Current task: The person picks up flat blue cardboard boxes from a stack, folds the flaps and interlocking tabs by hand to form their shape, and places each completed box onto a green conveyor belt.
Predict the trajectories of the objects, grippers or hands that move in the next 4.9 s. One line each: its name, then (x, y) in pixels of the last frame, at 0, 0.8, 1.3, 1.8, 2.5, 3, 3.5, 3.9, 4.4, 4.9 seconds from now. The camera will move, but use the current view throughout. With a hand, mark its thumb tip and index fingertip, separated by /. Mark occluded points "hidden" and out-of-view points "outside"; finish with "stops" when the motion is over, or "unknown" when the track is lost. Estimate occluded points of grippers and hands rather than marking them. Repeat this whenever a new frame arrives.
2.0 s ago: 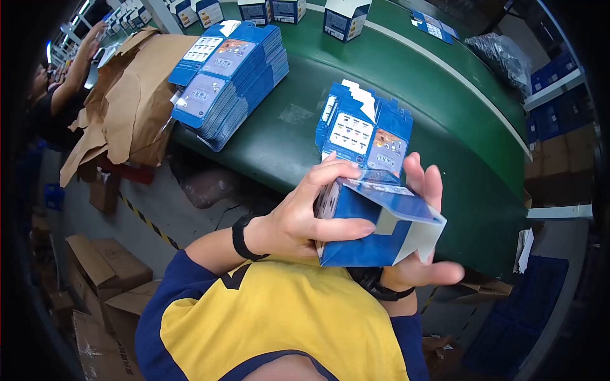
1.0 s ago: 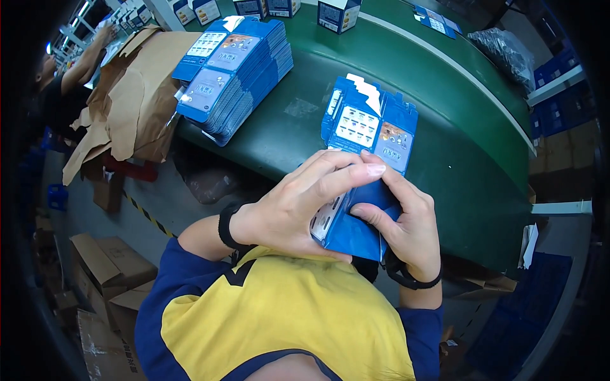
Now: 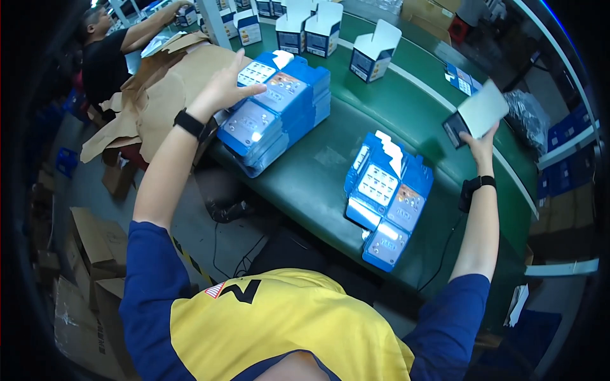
blue cardboard box: (471, 118) (441, 113) stops
blue cardboard box: (268, 99) (373, 191) (401, 236) (400, 260) (404, 250) (395, 244) (405, 254) (403, 220) (467, 125) (467, 130)
left hand: (263, 93)/(253, 49) (333, 171)/(342, 145) (361, 251)/(369, 177) (364, 238)/(396, 203) (371, 265)/(395, 253) (370, 278)/(412, 233) (376, 278)/(421, 229) (359, 274)/(389, 292) (257, 106)/(254, 47) (253, 87)/(247, 49)
right hand: (463, 133)/(496, 116) (369, 245)/(385, 208) (357, 272)/(431, 214) (380, 314)/(448, 216) (412, 266)/(443, 214) (382, 249)/(408, 206) (418, 266)/(438, 196) (436, 238)/(406, 195) (455, 140)/(473, 131) (453, 190)/(474, 168)

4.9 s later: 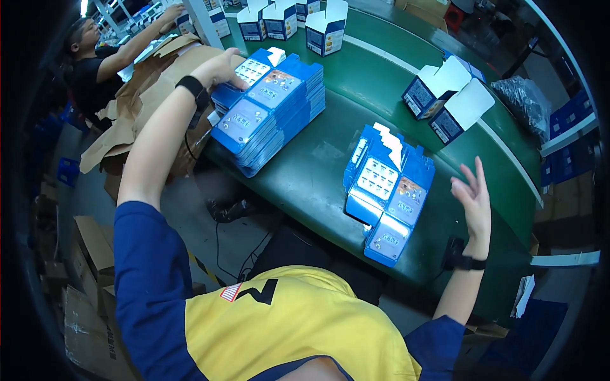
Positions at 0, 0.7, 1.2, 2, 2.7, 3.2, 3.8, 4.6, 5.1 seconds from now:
blue cardboard box: (259, 99) (392, 210) (413, 256) (404, 285) (411, 277) (393, 273) (387, 282) (487, 115) (467, 128)
left hand: (245, 85)/(236, 47) (350, 186)/(352, 153) (362, 276)/(392, 213) (361, 242)/(382, 201) (372, 269)/(395, 261) (377, 282)/(407, 258) (373, 289)/(420, 241) (259, 94)/(254, 34) (242, 73)/(237, 48)
right hand: (456, 183)/(477, 159) (365, 255)/(378, 212) (360, 274)/(429, 221) (375, 321)/(427, 227) (432, 287)/(461, 229) (383, 269)/(411, 233) (401, 269)/(417, 212) (467, 132)/(507, 121) (452, 155)/(479, 139)

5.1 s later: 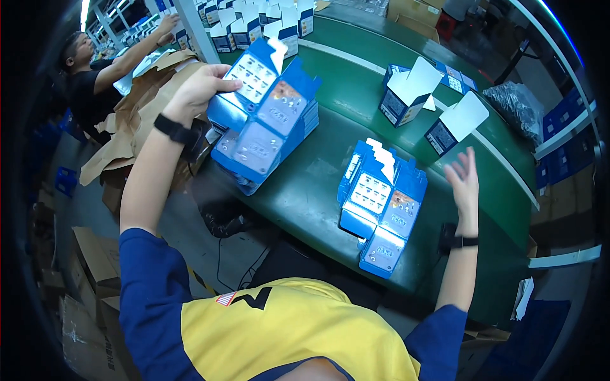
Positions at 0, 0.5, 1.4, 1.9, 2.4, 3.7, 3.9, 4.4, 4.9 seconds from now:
blue cardboard box: (261, 112) (368, 250) (397, 299) (414, 290) (424, 305) (399, 296) (410, 281) (443, 121) (441, 122)
blue cardboard box: (386, 205) (386, 205) (386, 205) (386, 205) (386, 205) (386, 205) (386, 205) (386, 205) (396, 213)
left hand: (240, 91)/(236, 65) (372, 235)/(363, 156) (354, 261)/(380, 217) (357, 274)/(381, 253) (364, 297)/(381, 273) (364, 302)/(403, 297) (356, 289)/(365, 335) (330, 224)/(346, 181) (375, 226)/(375, 175)
right hand: (444, 167)/(471, 150) (354, 269)/(364, 247) (367, 335)/(430, 233) (384, 295)/(435, 224) (398, 300)/(432, 239) (455, 279)/(449, 205) (434, 257)/(411, 201) (432, 144)/(455, 127) (392, 253)/(410, 226)

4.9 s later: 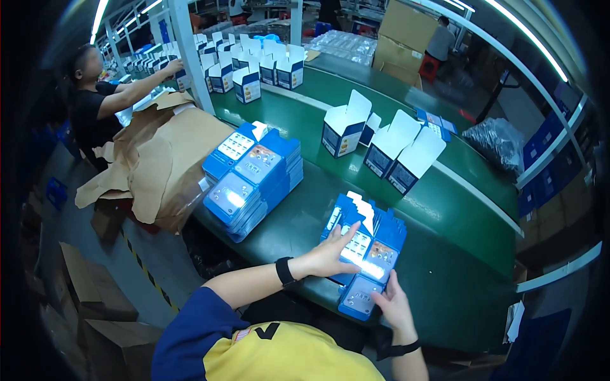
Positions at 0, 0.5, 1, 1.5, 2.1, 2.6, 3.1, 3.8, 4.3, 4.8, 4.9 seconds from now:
blue cardboard box: (368, 257) (340, 309) (365, 349) (377, 351) (367, 325) (374, 315) (369, 317) (364, 319) (355, 325) (413, 171) (427, 158)
left hand: (354, 270)/(351, 222) (348, 246)/(337, 213) (339, 267)/(339, 229) (342, 315)/(360, 263) (334, 285)/(347, 253) (341, 304)/(362, 294) (343, 325)/(370, 292) (356, 337)/(377, 276) (331, 348)/(363, 311) (340, 235)/(347, 193) (340, 244)/(338, 200)
right hand: (371, 292)/(388, 267) (342, 306)/(364, 277) (344, 311)/(378, 278) (343, 309)/(422, 247) (348, 334)/(391, 266) (408, 299)/(420, 257) (356, 301)/(381, 263) (398, 297)/(408, 250) (402, 303)/(396, 252) (410, 197)/(440, 167) (415, 176)/(455, 155)

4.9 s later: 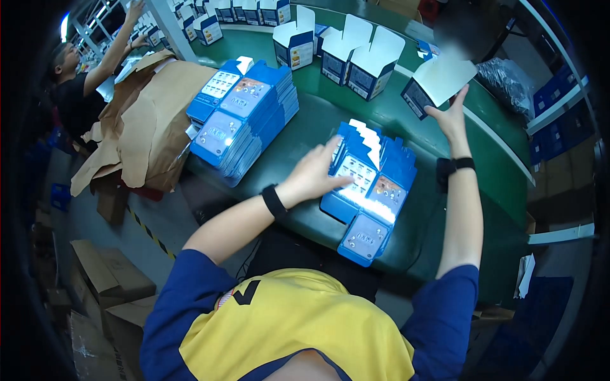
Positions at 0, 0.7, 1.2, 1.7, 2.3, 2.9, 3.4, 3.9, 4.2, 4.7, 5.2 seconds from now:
blue cardboard box: (435, 88) (420, 94) (420, 94) (420, 94) (420, 94) (420, 94) (420, 94) (420, 94) (420, 94) (420, 94) (412, 76)
blue cardboard box: (373, 187) (383, 196) (356, 242) (392, 252) (383, 259) (355, 253) (356, 260) (365, 269) (359, 285) (466, 120) (463, 117)
left hand: (345, 179)/(339, 131) (345, 202)/(338, 152) (350, 220)/(335, 158) (354, 258)/(380, 204) (359, 259)/(384, 250) (358, 261)/(373, 225) (353, 266)/(376, 201) (346, 281)/(377, 223) (349, 289)/(383, 246) (392, 113)/(413, 84) (416, 90)/(416, 86)
right hand: (423, 106)/(465, 87) (384, 226)/(413, 201) (342, 263)/(369, 232) (376, 265)/(452, 191) (422, 249)/(442, 187) (367, 242)/(391, 201) (381, 227)/(390, 195) (385, 245)/(416, 178) (452, 260)/(454, 183) (453, 141)/(476, 124) (437, 144)/(473, 132)

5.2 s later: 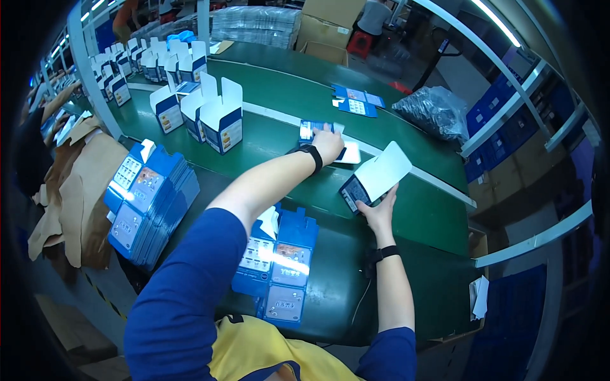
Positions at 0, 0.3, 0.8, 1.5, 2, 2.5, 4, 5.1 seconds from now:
blue cardboard box: (322, 136) (287, 116) (258, 127) stops
blue cardboard box: (372, 181) (335, 146) (301, 149) stops
blue cardboard box: (274, 260) (274, 260) (274, 260) (250, 286) (292, 319) (252, 332) (264, 328) (267, 335)
left hand: (333, 146)/(333, 141) (297, 134)/(293, 135) (268, 230)/(263, 203) (227, 261)/(228, 223) (269, 368)/(286, 310) (243, 308)/(218, 267) (258, 333)/(258, 329) (267, 338)/(257, 318)
right hand: (358, 201)/(398, 180) (330, 168)/(369, 138) (314, 267)/(323, 250) (260, 323)/(266, 294) (272, 309)/(325, 254) outside/(271, 297) (270, 353)/(281, 328) (314, 353)/(339, 267)

